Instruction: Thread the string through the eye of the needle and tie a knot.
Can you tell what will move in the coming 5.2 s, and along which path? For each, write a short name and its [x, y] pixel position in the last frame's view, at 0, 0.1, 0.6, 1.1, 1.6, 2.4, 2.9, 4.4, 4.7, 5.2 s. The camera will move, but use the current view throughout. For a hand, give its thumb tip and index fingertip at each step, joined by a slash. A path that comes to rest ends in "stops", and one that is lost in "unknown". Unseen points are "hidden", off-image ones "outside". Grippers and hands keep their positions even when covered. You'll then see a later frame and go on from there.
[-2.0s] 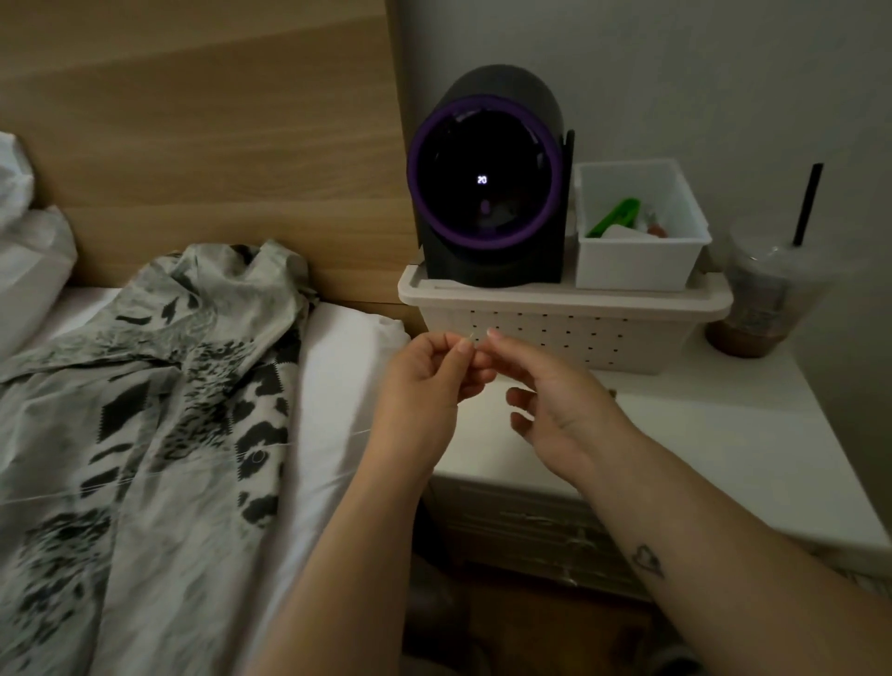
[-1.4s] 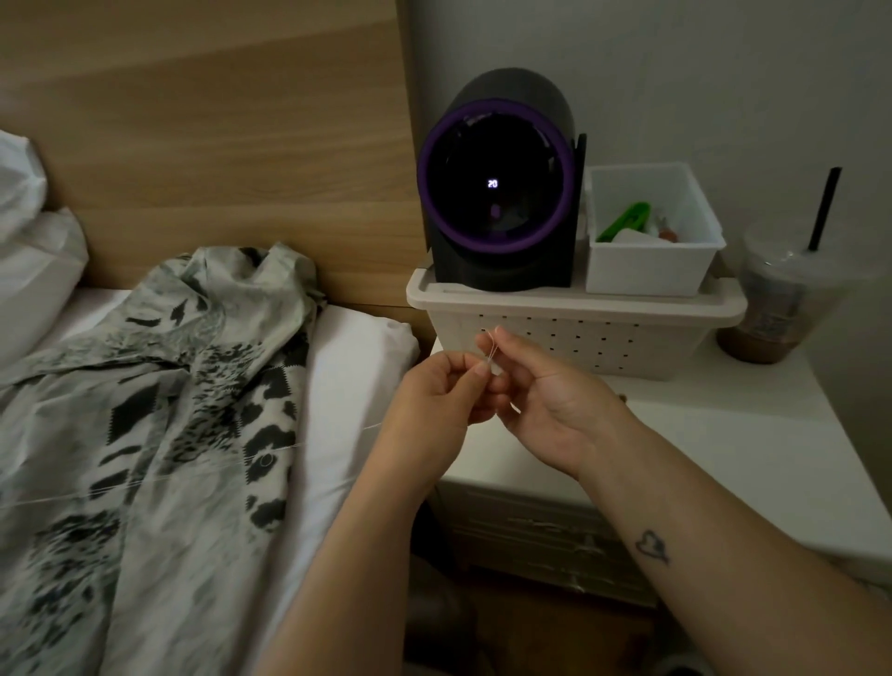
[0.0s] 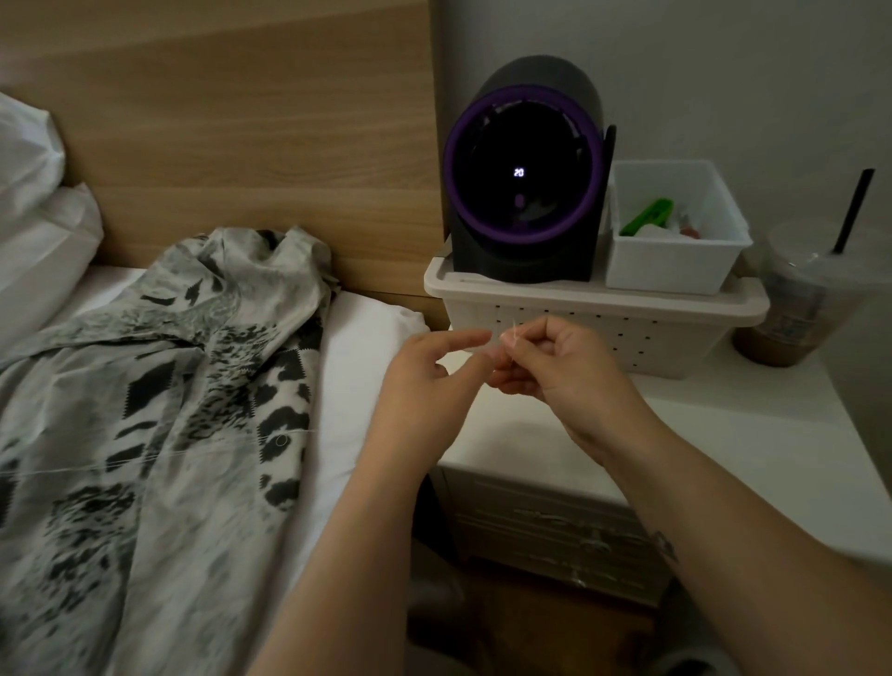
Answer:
thin white thread: [513, 334] [500, 342] [502, 390] [519, 355] [515, 341] [493, 380] [504, 351] [501, 413] [491, 425] [499, 434]
left hand: [501, 334]/[500, 320] [512, 332]/[504, 322] [490, 375]/[513, 359] [519, 381]/[535, 358] [516, 335]/[522, 330] [493, 339]/[499, 341] [494, 348]/[505, 354] [515, 381]/[522, 381] [519, 386]/[522, 391] [528, 405]/[520, 420]
right hand: [501, 333]/[493, 336] [496, 336]/[491, 341] [506, 328]/[498, 335] [522, 325]/[514, 333] [518, 328]/[506, 334] [498, 351]/[492, 343] [503, 338]/[489, 338] [514, 401]/[497, 363] [532, 387]/[503, 359] [521, 406]/[494, 395]

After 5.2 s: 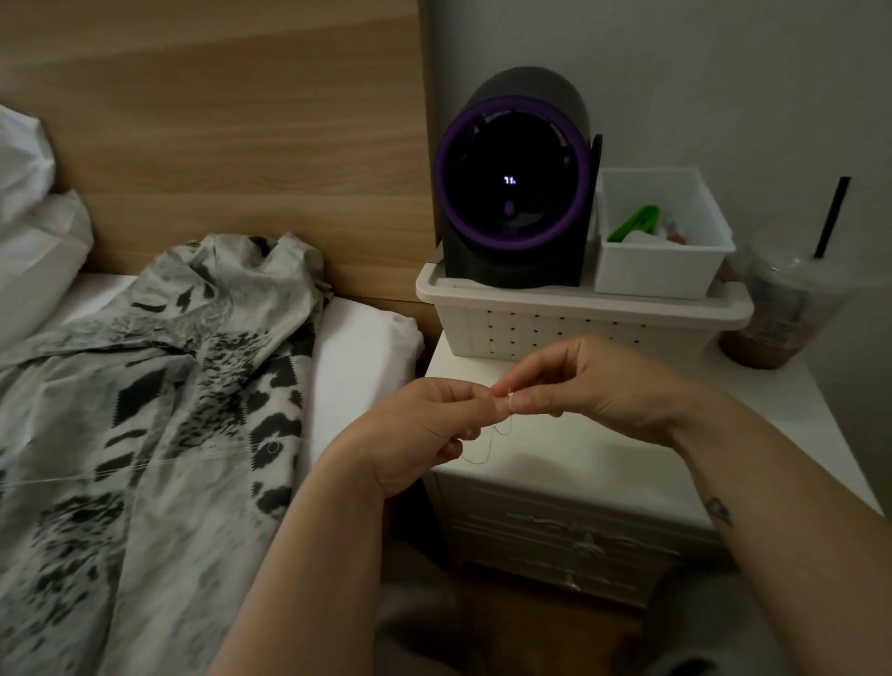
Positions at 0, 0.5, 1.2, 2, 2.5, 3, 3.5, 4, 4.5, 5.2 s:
thin white thread: [491, 438] [504, 376] [498, 383] [498, 344] [513, 338] [500, 345] [505, 361] [488, 343] [489, 350] [495, 370]
left hand: [519, 409]/[512, 424] [506, 386]/[523, 394] [469, 332]/[469, 292] [487, 322]/[510, 311] [505, 341]/[542, 360] [488, 347]/[512, 378] [492, 354]/[514, 375] [484, 345]/[504, 351] [485, 344]/[505, 358] [486, 350]/[489, 364]
right hand: [512, 410]/[485, 399] [503, 372]/[500, 379] [521, 332]/[520, 339] [507, 331]/[510, 340] [525, 309]/[515, 311] [499, 353]/[487, 353] [508, 365]/[510, 373] [485, 348]/[481, 354] [499, 352]/[503, 359] [495, 372]/[495, 382]

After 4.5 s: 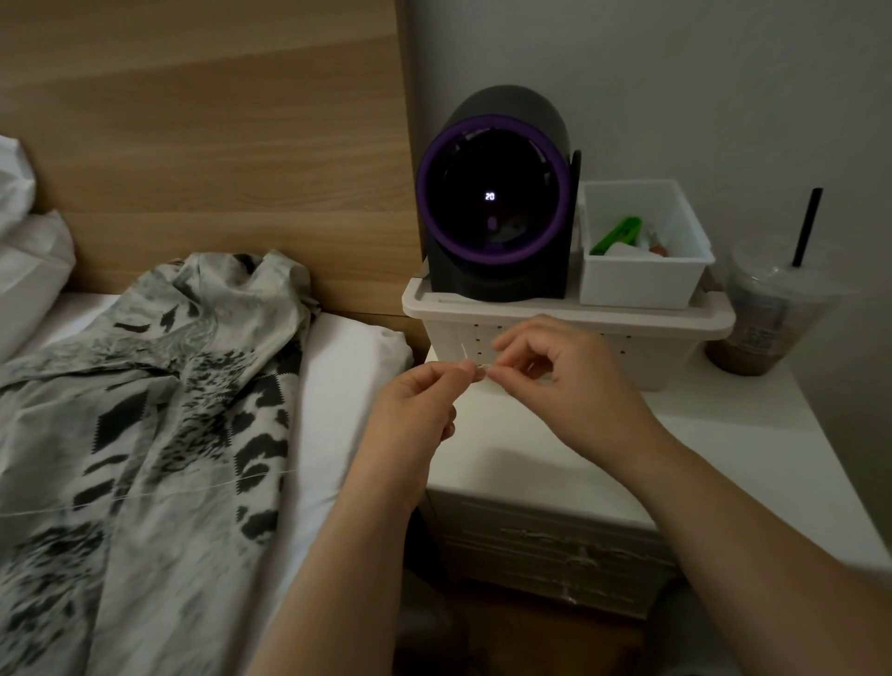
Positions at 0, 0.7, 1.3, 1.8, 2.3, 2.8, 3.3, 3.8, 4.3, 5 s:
thin white thread: [475, 365] [481, 385] [480, 363] [475, 364] [473, 365] [487, 351] [480, 377] [486, 378] [474, 354] [453, 351]
left hand: [471, 359]/[491, 373] [472, 365]/[475, 379] [473, 353]/[496, 370] [455, 347]/[476, 362] [451, 340]/[465, 354] [466, 351]/[486, 357] [434, 352]/[443, 323] [487, 389]/[493, 386] [473, 373]/[479, 368] [453, 360]/[461, 357]
right hand: [485, 367]/[489, 374] [482, 387]/[482, 397] [484, 368]/[477, 374] [513, 369]/[503, 333] [464, 371]/[477, 355] [498, 344]/[501, 345] [495, 353]/[500, 357] [487, 362]/[493, 367] [507, 349]/[490, 340] [451, 384]/[436, 379]

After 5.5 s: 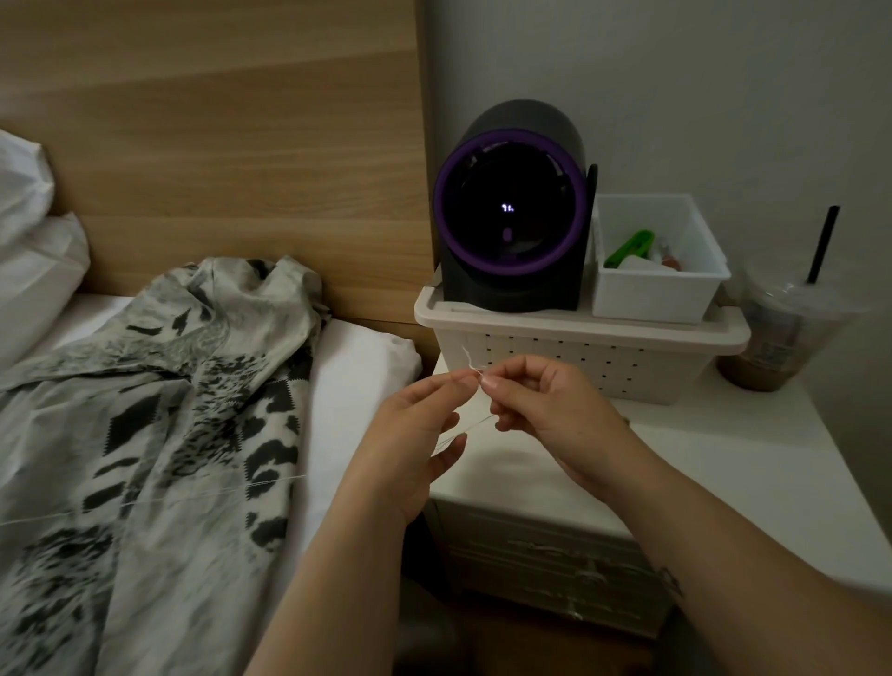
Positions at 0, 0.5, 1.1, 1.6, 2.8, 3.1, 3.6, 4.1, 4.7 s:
thin white thread: [474, 374] [472, 368] [469, 404] [474, 396] [496, 382] [482, 381] [483, 386] [491, 383] [470, 408]
left hand: [475, 373]/[479, 368] [479, 366]/[482, 363] [478, 366]/[484, 369] [434, 366]/[425, 338] [488, 382]/[496, 391] [476, 368]/[483, 374] [484, 373]/[487, 382] [492, 380]/[494, 384] [428, 361]/[425, 336]
right hand: [479, 378]/[473, 381] [472, 382]/[469, 385] [478, 375]/[468, 382] [491, 372]/[494, 381] [498, 369]/[485, 366] [488, 381]/[490, 374] [483, 387]/[478, 378] [492, 375]/[489, 382] [502, 367]/[496, 370]

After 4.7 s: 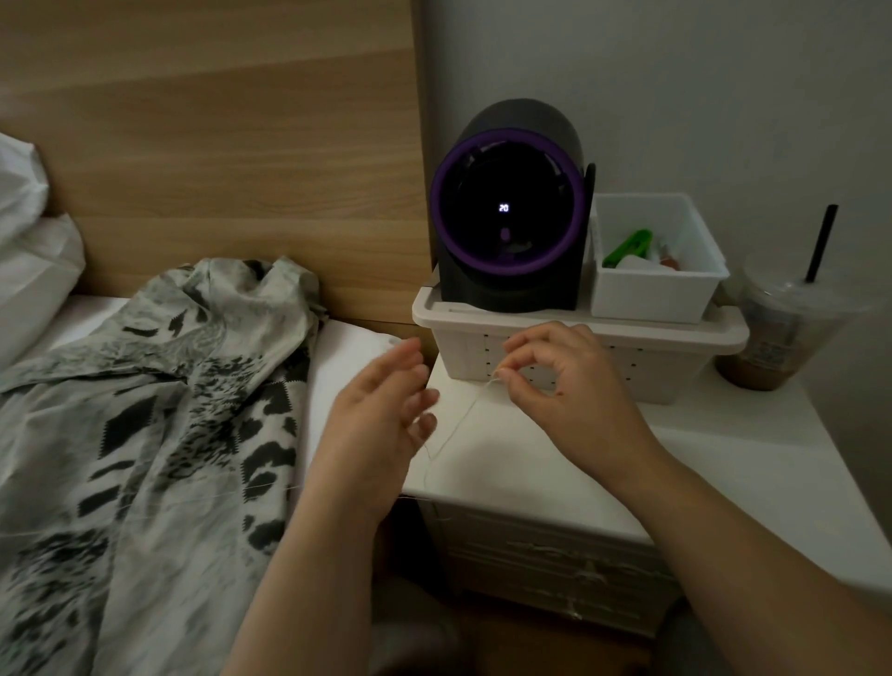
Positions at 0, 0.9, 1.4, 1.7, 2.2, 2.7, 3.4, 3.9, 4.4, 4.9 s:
thin white thread: [468, 410] [483, 377] [486, 376] [487, 383] [485, 386] [477, 384] [445, 424] [459, 376] [446, 385] [455, 389]
left hand: [426, 363]/[422, 338] [482, 376]/[491, 383] [481, 379]/[488, 380] [490, 379]/[497, 381] [488, 385]/[495, 391] [478, 378]/[489, 380] [469, 364]/[482, 362] [471, 362]/[476, 354] [466, 363]/[482, 374] [452, 362]/[451, 355]
right hand: [500, 368]/[494, 371] [488, 368]/[483, 368] [493, 365]/[482, 365] [483, 375]/[479, 374] [483, 375]/[477, 374] [485, 390]/[474, 378] [446, 395]/[435, 406] [453, 380]/[437, 373] [443, 393]/[444, 398] [455, 403]/[457, 412]

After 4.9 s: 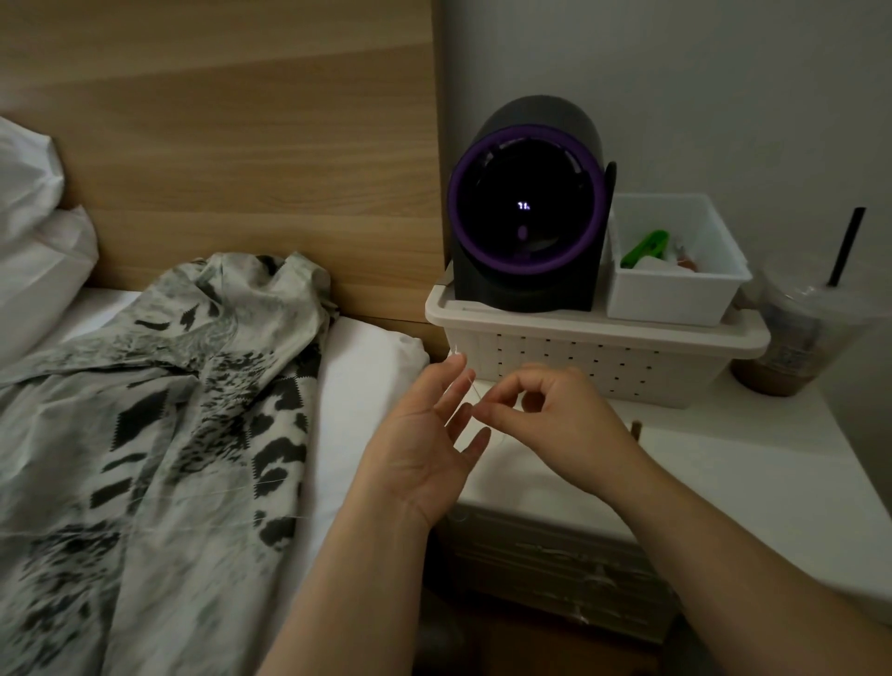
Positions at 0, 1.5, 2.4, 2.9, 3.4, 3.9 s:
thin white thread: [470, 387] [501, 380] [507, 382] [532, 393] [421, 415] [448, 408]
left hand: [468, 360]/[464, 354] [501, 378]/[507, 378] [503, 380]/[511, 384] [501, 404]/[511, 411] [346, 414]/[376, 426] [385, 405]/[390, 427]
right hand: [469, 402]/[472, 411] [503, 373]/[497, 375] [507, 365]/[504, 377] [608, 329]/[604, 339] [628, 345]/[621, 368] [611, 378]/[607, 341]

